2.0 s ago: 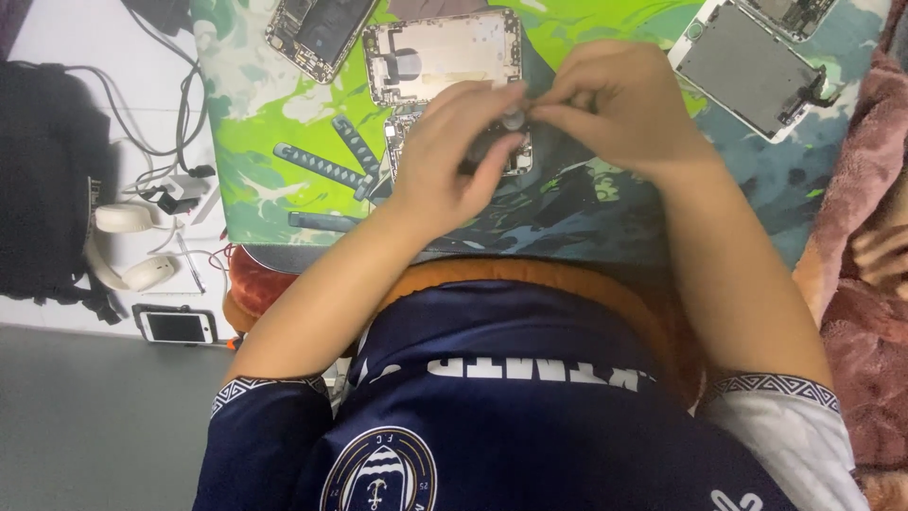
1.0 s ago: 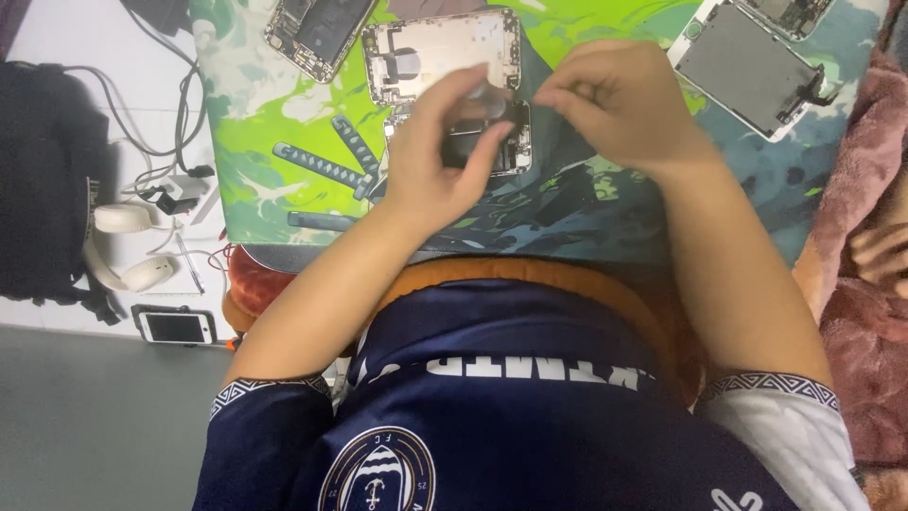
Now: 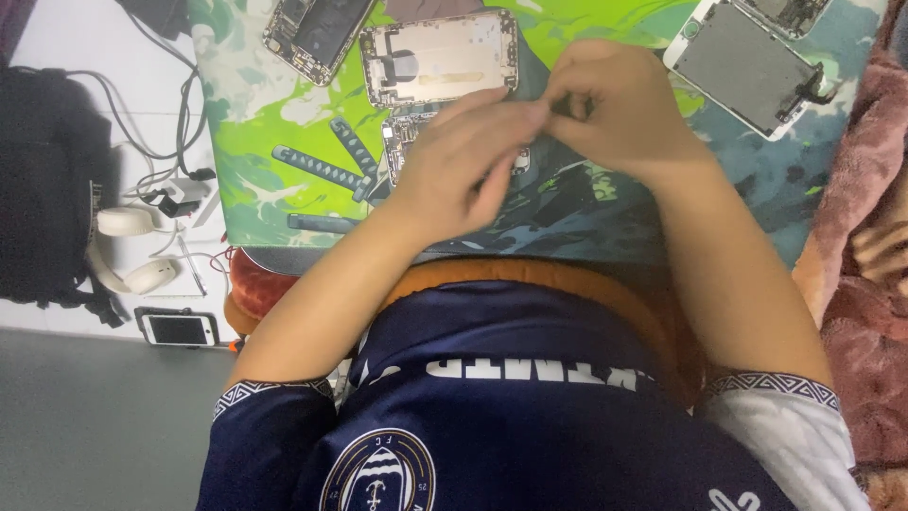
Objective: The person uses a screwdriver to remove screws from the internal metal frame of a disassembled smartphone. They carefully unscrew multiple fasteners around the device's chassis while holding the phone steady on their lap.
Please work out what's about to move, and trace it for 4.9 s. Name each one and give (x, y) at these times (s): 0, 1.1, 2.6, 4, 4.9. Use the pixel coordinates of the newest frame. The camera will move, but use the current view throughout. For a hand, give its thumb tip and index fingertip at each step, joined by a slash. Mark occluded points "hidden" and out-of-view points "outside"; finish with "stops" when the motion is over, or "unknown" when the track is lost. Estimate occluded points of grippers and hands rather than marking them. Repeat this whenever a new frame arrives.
silver precision screwdriver: (519, 153) (493, 99) (510, 142) (488, 117) (483, 117)
left hand: (507, 147)/(541, 118) (501, 117)/(484, 59) (514, 156)/(518, 126) (497, 136)/(480, 82) (496, 135)/(478, 91)

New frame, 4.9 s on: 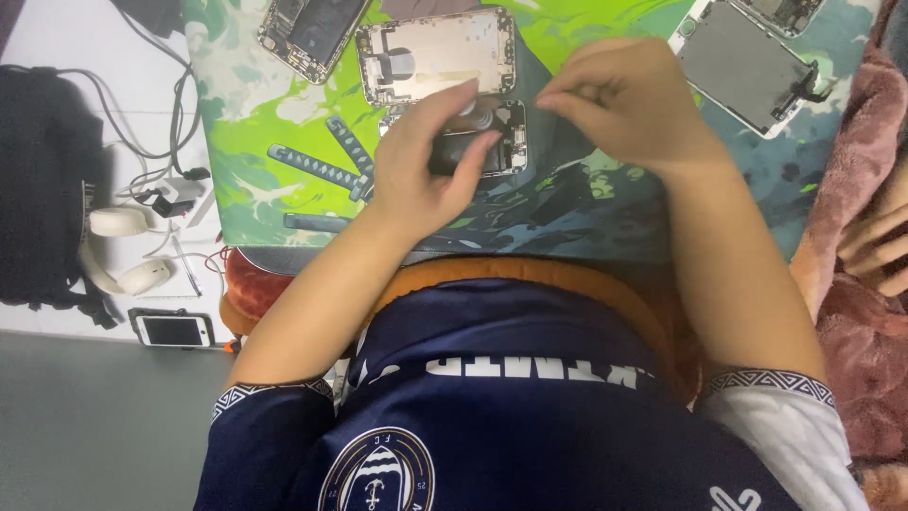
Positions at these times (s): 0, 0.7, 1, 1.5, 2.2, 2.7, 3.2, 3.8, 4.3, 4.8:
silver precision screwdriver: (480, 115) (477, 109) (484, 111) (462, 98) (466, 96) (476, 97) (477, 100) (478, 112) (516, 151) (521, 158)
left hand: (493, 134)/(475, 89) (488, 125)/(467, 80) (493, 130)/(476, 83) (474, 116)/(449, 65) (478, 116)/(444, 69) (486, 114)/(452, 71) (489, 112)/(459, 69) (491, 127)/(465, 81) (523, 165)/(527, 133) (519, 168)/(536, 143)
right hand: (532, 101)/(539, 104) (529, 105)/(548, 104) (530, 109)/(546, 107) (533, 101)/(553, 97) (526, 112)/(541, 107) (515, 123)/(534, 124) (516, 129)/(530, 123) (527, 110)/(536, 114) (528, 115)/(543, 123) (527, 117)/(544, 124)

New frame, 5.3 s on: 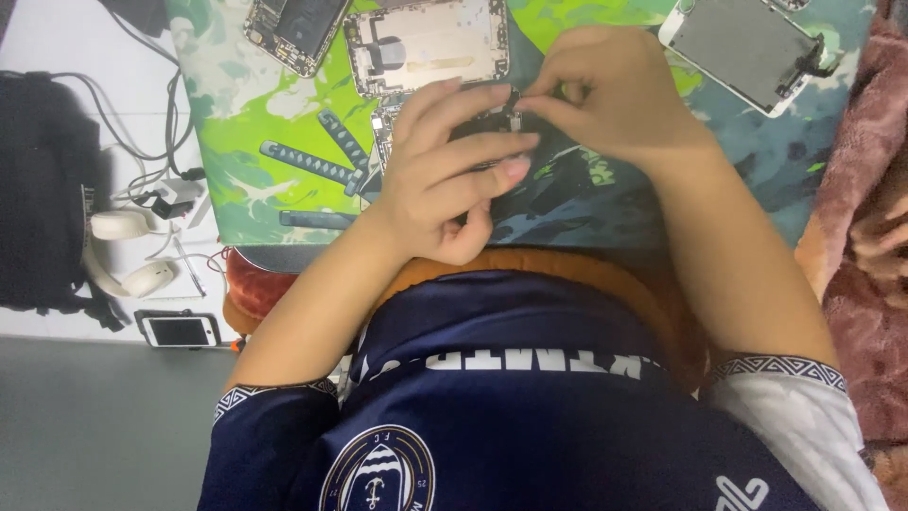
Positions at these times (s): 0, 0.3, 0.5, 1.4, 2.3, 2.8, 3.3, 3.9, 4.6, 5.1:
silver precision screwdriver: (508, 165) (517, 157) (506, 136) (429, 80) (294, 37) (372, 20) (395, 22) (389, 30) (393, 32) (418, 43)
left hand: (488, 187)/(528, 169) (500, 170)/(533, 137) (507, 153)/(517, 106) (454, 96)/(387, 53) (316, 49)/(211, 15) (397, 38)/outside (416, 46)/outside (415, 49)/outside (418, 50)/(355, 1) (430, 61)/(400, 9)
right hand: (510, 101)/(535, 109) (514, 101)/(532, 109) (518, 100)/(531, 107) (508, 103)/(514, 106) (430, 52)/(434, 27) outside/(533, 16) (502, 5)/(506, 15) (446, 55)/(459, 46) (454, 50)/(458, 56) (461, 54)/(466, 65)

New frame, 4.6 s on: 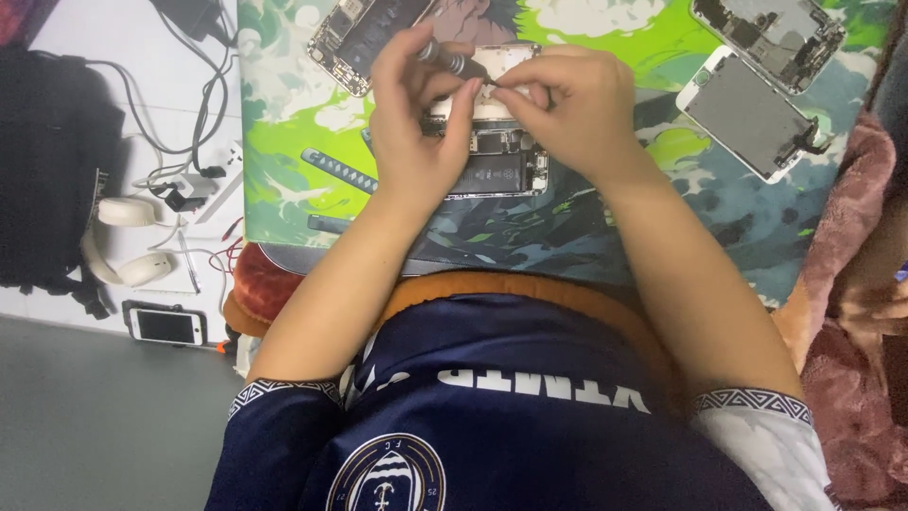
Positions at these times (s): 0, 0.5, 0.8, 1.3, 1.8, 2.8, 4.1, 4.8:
silver precision screwdriver: (454, 64) (475, 76) (480, 79) (489, 103) (535, 137) (555, 131) (541, 127) (469, 62)
left hand: (471, 82)/(429, 34) (482, 93)/(467, 46) (487, 96)/(472, 52) (497, 118)/(484, 77) (542, 154)/(543, 115) (546, 146)/(574, 148) (545, 141)/(561, 98) (479, 79)/(460, 24)
right hand: (498, 86)/(501, 92) (502, 91)/(507, 101) (496, 100)/(501, 99) (574, 110)/(586, 122) (555, 139)/(568, 133) (566, 133)/(573, 139) (551, 138)/(562, 139) (552, 140)/(562, 138)

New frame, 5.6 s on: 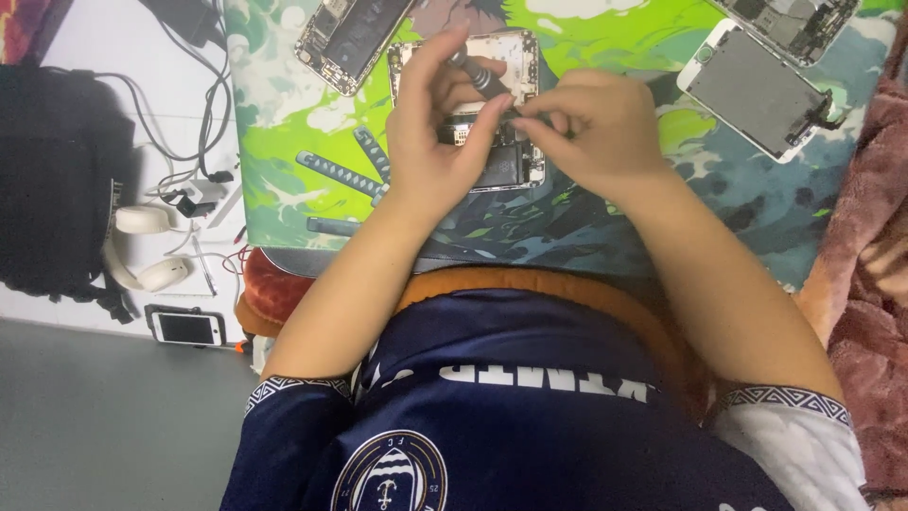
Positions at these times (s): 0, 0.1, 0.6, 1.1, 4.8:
silver precision screwdriver: (478, 75) (487, 89) (499, 100) (502, 102) (437, 57)
left hand: (505, 96)/(466, 37) (512, 108)/(480, 47) (515, 116)/(501, 68) (518, 119)/(512, 72) (456, 70)/(385, 15)
right hand: (513, 119)/(522, 120) (517, 119)/(523, 124) (520, 121)/(527, 130) (516, 123)/(531, 136) unknown

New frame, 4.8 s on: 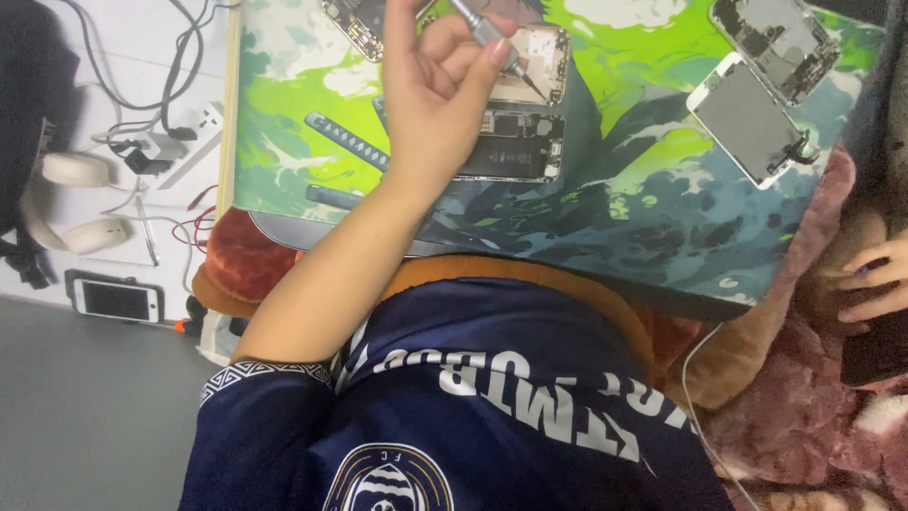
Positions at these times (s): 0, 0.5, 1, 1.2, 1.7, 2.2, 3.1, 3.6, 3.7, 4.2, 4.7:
silver precision screwdriver: (487, 34) (485, 37) (514, 71) (524, 83) (522, 84) (526, 88) (559, 102) (553, 90) (527, 72) (503, 51) (518, 61)
left hand: (501, 51)/outside (501, 52)/outside (528, 104)/(539, 63) (530, 102)/(528, 46) (530, 105)/(529, 51) (530, 107)/(534, 56) (560, 109)/(561, 103) (554, 111)/(572, 55) (526, 89)/(537, 31) (500, 71)/(511, 15) (523, 82)/(506, 14)

